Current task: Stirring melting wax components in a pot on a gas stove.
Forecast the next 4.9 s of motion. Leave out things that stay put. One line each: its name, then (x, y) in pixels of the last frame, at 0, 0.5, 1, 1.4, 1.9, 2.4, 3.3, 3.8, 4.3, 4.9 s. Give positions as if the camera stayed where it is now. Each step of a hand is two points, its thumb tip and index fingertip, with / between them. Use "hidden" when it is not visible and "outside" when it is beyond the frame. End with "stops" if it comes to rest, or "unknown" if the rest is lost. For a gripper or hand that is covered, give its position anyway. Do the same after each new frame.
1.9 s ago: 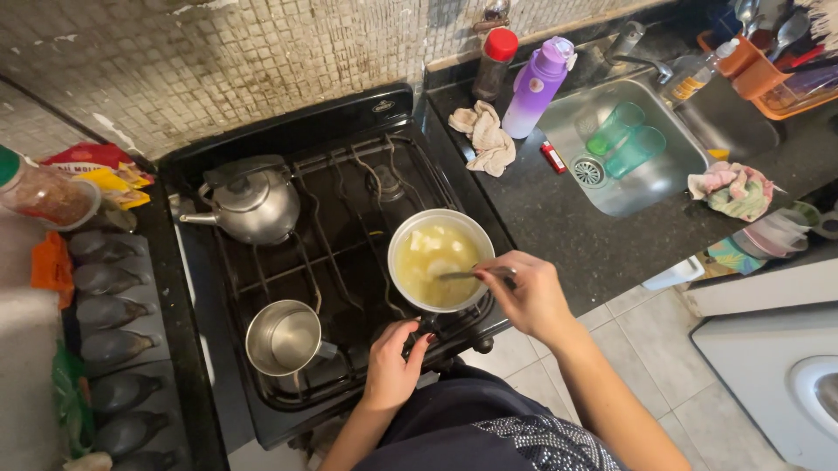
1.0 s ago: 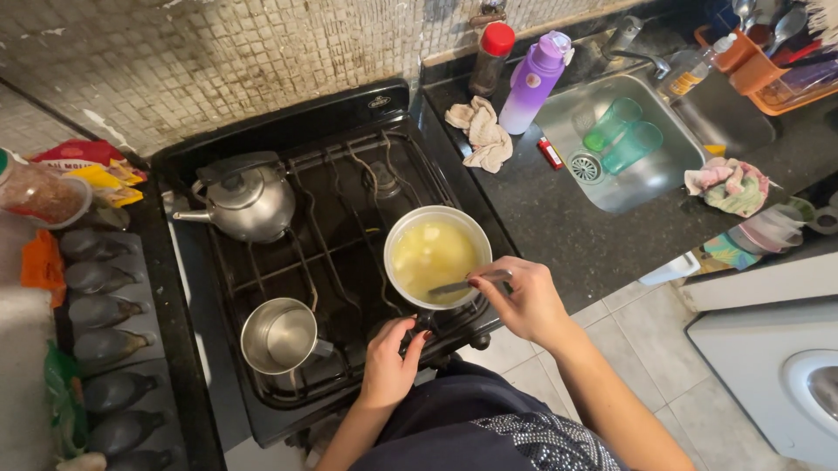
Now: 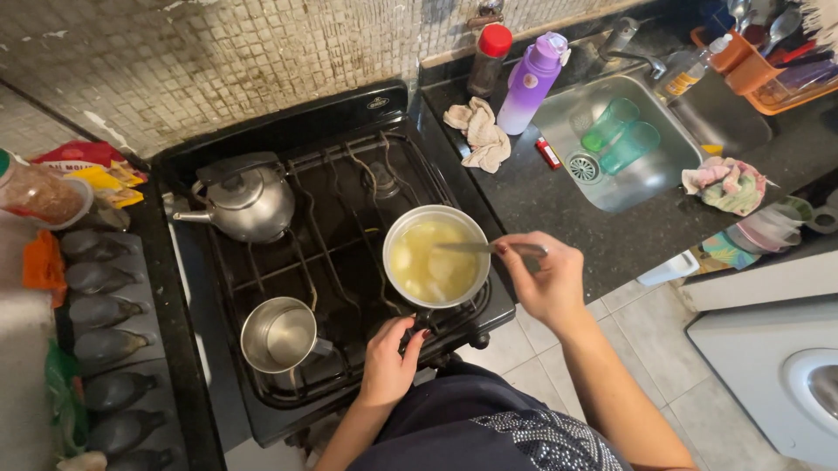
metal table knife: (488, 249) (483, 255) (489, 258) (488, 259) (479, 273) (480, 249) (477, 264) (476, 249) (471, 270) (467, 277)
right hand: (504, 247)/(500, 241) (492, 250)/(490, 246) (491, 256)/(491, 250) (504, 252)/(498, 251) (480, 272)/(479, 269) (486, 252)/(483, 245) (478, 268)/(473, 261) (478, 251)/(471, 245) (471, 268)/(471, 265) (465, 275)/(467, 271)

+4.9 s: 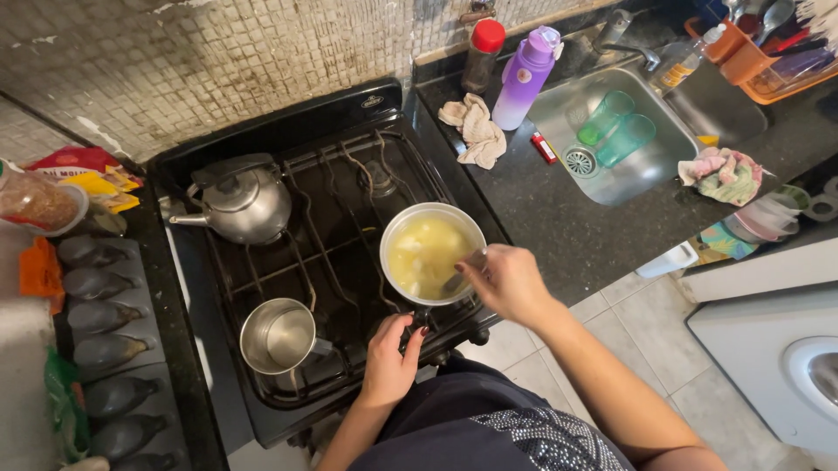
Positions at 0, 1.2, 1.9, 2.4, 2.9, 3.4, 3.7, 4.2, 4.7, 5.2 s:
metal table knife: (465, 272) (470, 259) (464, 254) (475, 252) (465, 275) (471, 248) (461, 271) (475, 243) (476, 252) (469, 268)
right hand: (462, 270)/(465, 267) (472, 264)/(470, 258) (466, 260)/(465, 250) (472, 252)/(479, 248) (462, 287)/(466, 280) (475, 254)/(471, 245) (459, 280)/(462, 278) (475, 248)/(475, 241) (474, 251)/(478, 249) (466, 277)/(472, 271)

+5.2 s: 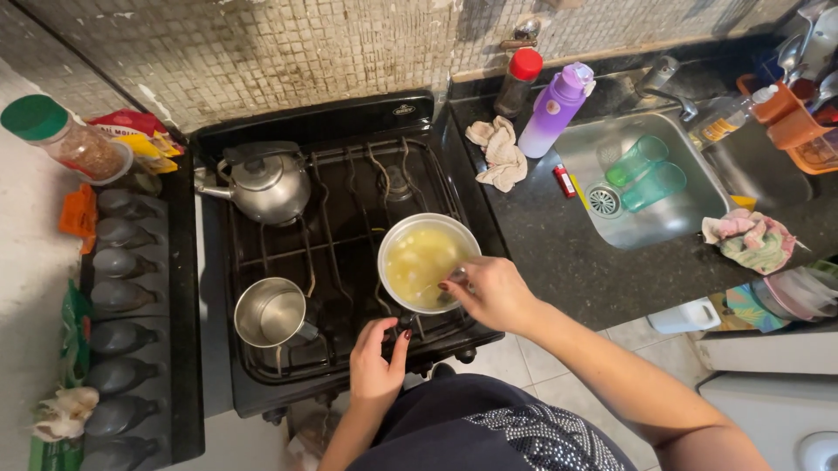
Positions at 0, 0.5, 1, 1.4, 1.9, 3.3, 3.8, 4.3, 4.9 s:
metal table knife: (453, 281) (466, 259) (461, 239) (430, 228) (464, 259) (472, 266) (468, 237) (468, 271) (470, 252)
right hand: (447, 288)/(455, 285) (462, 264)/(463, 258) (466, 241)/(460, 237) (432, 232)/(428, 229) (462, 266)/(472, 261) (471, 275)/(469, 270) (469, 241)/(465, 236) (468, 273)/(467, 270) (477, 258)/(473, 253)

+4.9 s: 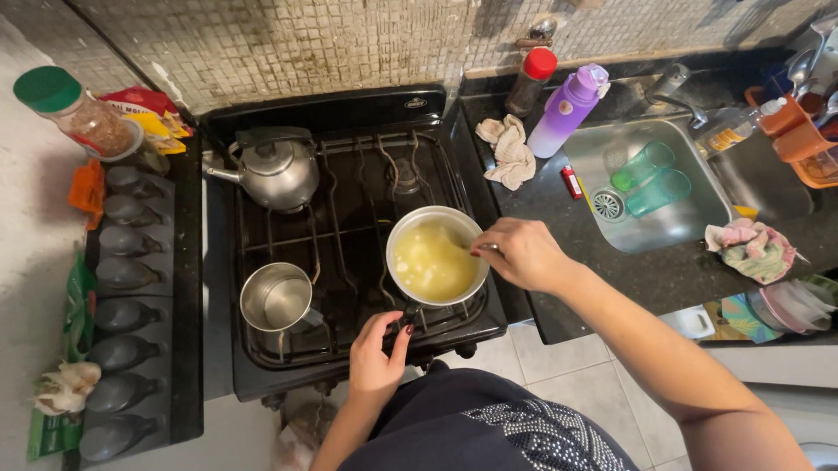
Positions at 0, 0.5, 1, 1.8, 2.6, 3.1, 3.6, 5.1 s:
metal table knife: (477, 247) (480, 252) (479, 252) (458, 223) (450, 225) (447, 274) (447, 240) (480, 252)
right hand: (483, 253)/(479, 248) (480, 255)/(481, 249) (487, 257)/(482, 254) (464, 228)/(458, 223) (444, 226)/(443, 219) (445, 282)/(439, 276) (448, 243)/(447, 237) (484, 259)/(480, 252)

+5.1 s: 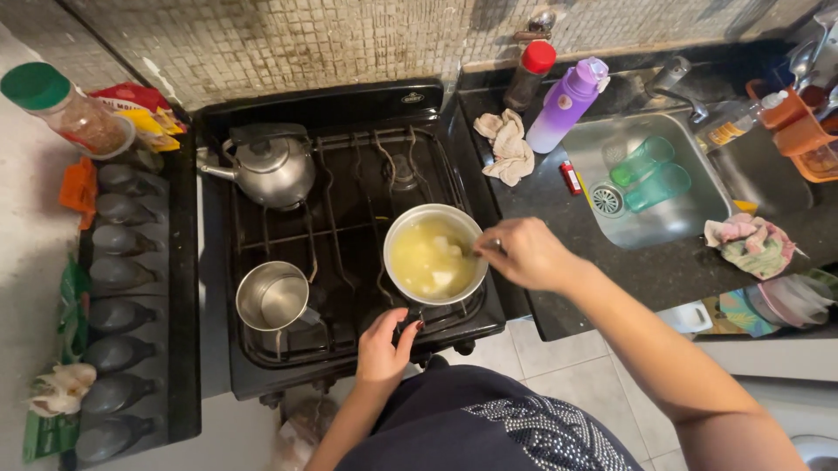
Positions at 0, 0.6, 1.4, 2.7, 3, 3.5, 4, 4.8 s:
metal table knife: (482, 247) (476, 266) (466, 272) (462, 264) (452, 227) (427, 274) (421, 223) (429, 253)
left hand: (415, 323)/(404, 312) (417, 324)/(406, 313) (419, 324)/(407, 312) (395, 330)/(391, 311) stops
right hand: (485, 254)/(481, 247) (477, 270)/(475, 262) (463, 274)/(465, 267) (463, 264)/(464, 259) (449, 232)/(447, 225) (427, 284)/(421, 278) (420, 229)/(416, 222) (432, 253)/(433, 248)

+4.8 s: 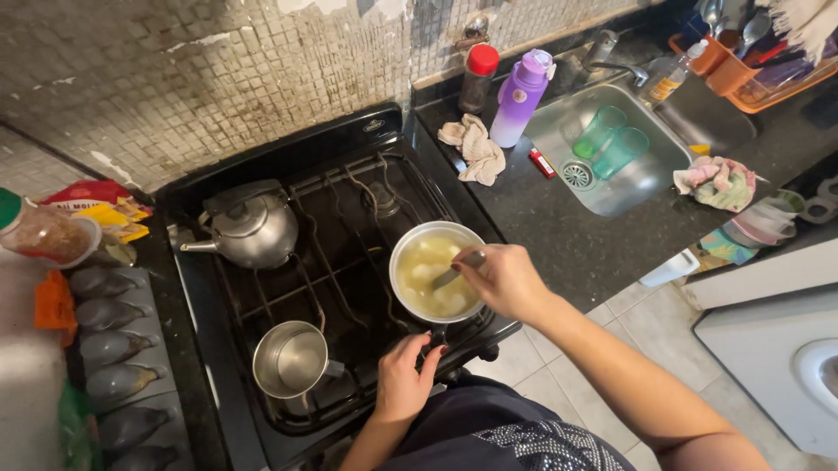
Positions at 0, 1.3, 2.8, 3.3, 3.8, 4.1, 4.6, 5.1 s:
metal table knife: (456, 268) (482, 266) (473, 281) (463, 266) (457, 267) (459, 266) (468, 272) (480, 260)
right hand: (459, 267)/(458, 262) (486, 272)/(480, 265) (472, 287)/(469, 278) (464, 272)/(460, 265) (465, 269)/(459, 262) (462, 269)/(457, 263) (476, 273)/(472, 266) (485, 267)/(479, 259)

